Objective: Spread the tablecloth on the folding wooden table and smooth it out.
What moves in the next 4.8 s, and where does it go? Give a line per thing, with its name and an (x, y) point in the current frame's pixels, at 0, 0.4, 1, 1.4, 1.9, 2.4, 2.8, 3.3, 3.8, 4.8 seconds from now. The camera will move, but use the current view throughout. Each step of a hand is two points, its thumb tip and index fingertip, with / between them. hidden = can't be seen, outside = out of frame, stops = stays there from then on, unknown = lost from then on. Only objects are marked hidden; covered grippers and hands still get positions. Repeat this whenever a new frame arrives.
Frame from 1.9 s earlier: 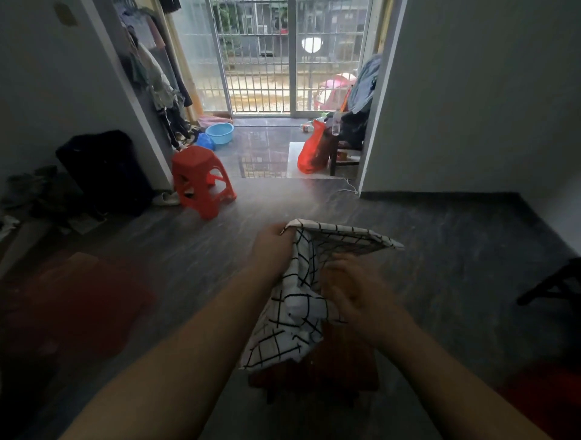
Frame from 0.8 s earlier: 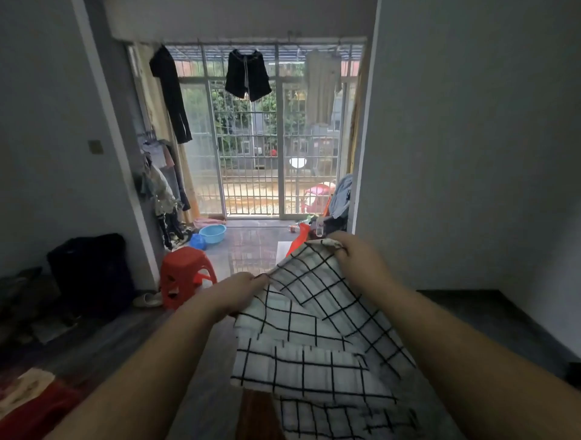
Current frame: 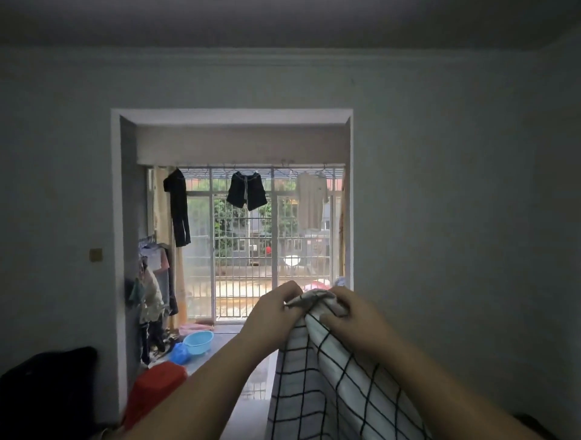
white tablecloth with black grid: (331, 381) (318, 385) (290, 385) (300, 384) (284, 400) (259, 409) (255, 417) (239, 429) outside (263, 409)
left hand: (306, 299)/(299, 306) (279, 288)/(279, 287) (272, 306)/(284, 280) (296, 309)/(296, 269) (284, 325)/(276, 313) (259, 320)/(270, 317) (222, 324)/(216, 322) (161, 325)/(165, 318) (129, 363)/(116, 355) (190, 329)/(195, 327)
right hand: (320, 314)/(319, 300) (335, 306)/(335, 308) (315, 292)/(305, 291) (288, 295)/(296, 272) (281, 313)/(282, 300) (285, 320)/(280, 319) (307, 309)/(306, 311) (317, 323)/(319, 319) (322, 340)/(339, 341) (358, 331)/(363, 336)

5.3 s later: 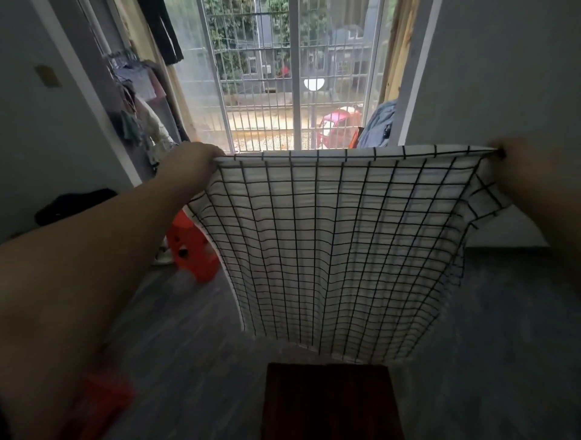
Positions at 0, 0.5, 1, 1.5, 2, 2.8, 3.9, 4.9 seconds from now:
white tablecloth with black grid: (331, 254) (330, 241) (330, 280) (344, 393) outside outside outside outside
left hand: (214, 163)/(221, 160) (209, 179)/(211, 184) (199, 250)/(206, 243) (197, 408)/(208, 388) outside outside outside outside
right hand: (488, 156)/(486, 160) (474, 184)/(468, 184) (476, 253)/(470, 244) (509, 420)/(478, 386) outside outside outside outside

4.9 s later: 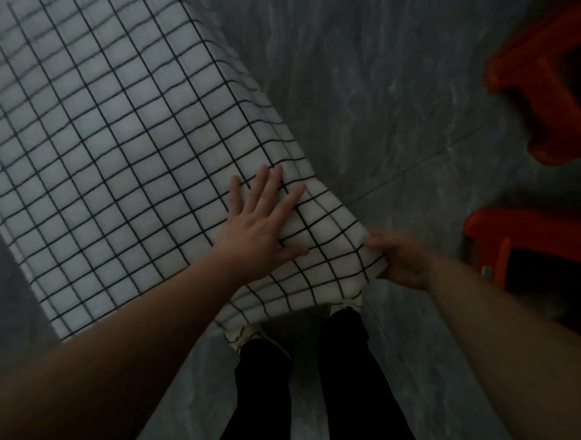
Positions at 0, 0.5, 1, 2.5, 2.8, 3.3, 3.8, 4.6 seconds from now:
white tablecloth with black grid: (136, 150) (120, 155) (116, 160) (130, 139) (134, 156) (146, 164) (144, 151) (95, 128)
left hand: (306, 243)/(298, 180) (303, 227)/(303, 187) (301, 223)/(300, 197) (78, 386)/(52, 357) (104, 387)/(77, 365) (109, 374)/(116, 363) (77, 349)/(75, 337) (21, 395)/(15, 365)
right hand: (358, 246)/(344, 243) (385, 238)/(385, 227) (316, 223)/(306, 202) (65, 336)/(36, 304) (71, 362)/(43, 334) (111, 350)/(59, 328) (106, 352)/(52, 331) (15, 367)/outside

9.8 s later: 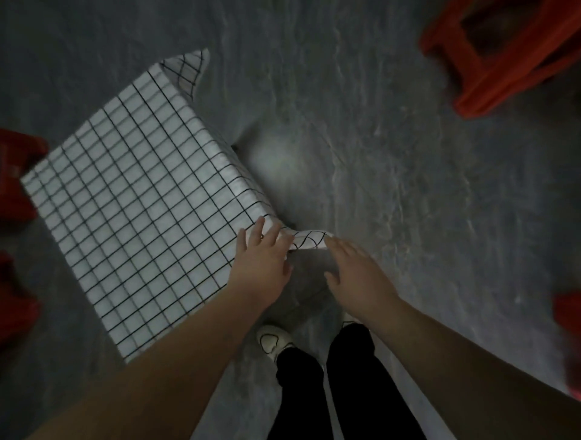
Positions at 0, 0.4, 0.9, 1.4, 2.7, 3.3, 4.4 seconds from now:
white tablecloth with black grid: (150, 209) (158, 225) (149, 229) (130, 236) (146, 243) (157, 231) (151, 202)
left hand: (290, 261)/(292, 232) (284, 256)/(289, 239) (286, 257)/(287, 232) (195, 326)/(178, 296) (153, 378)/(141, 376) (150, 361)/(132, 348) (124, 370)/(89, 351)
right hand: (326, 273)/(328, 237) (307, 262)/(304, 251) (300, 262)/(302, 242) (202, 300)/(187, 273) (147, 360)/(125, 343) (152, 361)/(125, 343) (120, 367)/(92, 351)

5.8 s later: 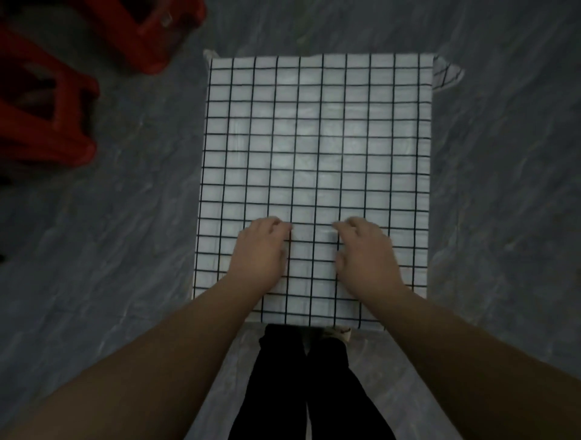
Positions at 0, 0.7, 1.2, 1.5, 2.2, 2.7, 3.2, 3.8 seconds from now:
left hand: (282, 250)/(288, 226) (236, 212)/(245, 191) (262, 147)/(271, 134) (230, 147)/(235, 129) (281, 60)/(286, 54) (236, 64)/(233, 69) (223, 69)/(218, 52) outside
right hand: (342, 252)/(337, 225) (367, 204)/(367, 185) (333, 148)/(330, 132) (378, 140)/(380, 120) (305, 69)/(309, 59) (378, 57)/(387, 66) (367, 63)/(378, 54) outside

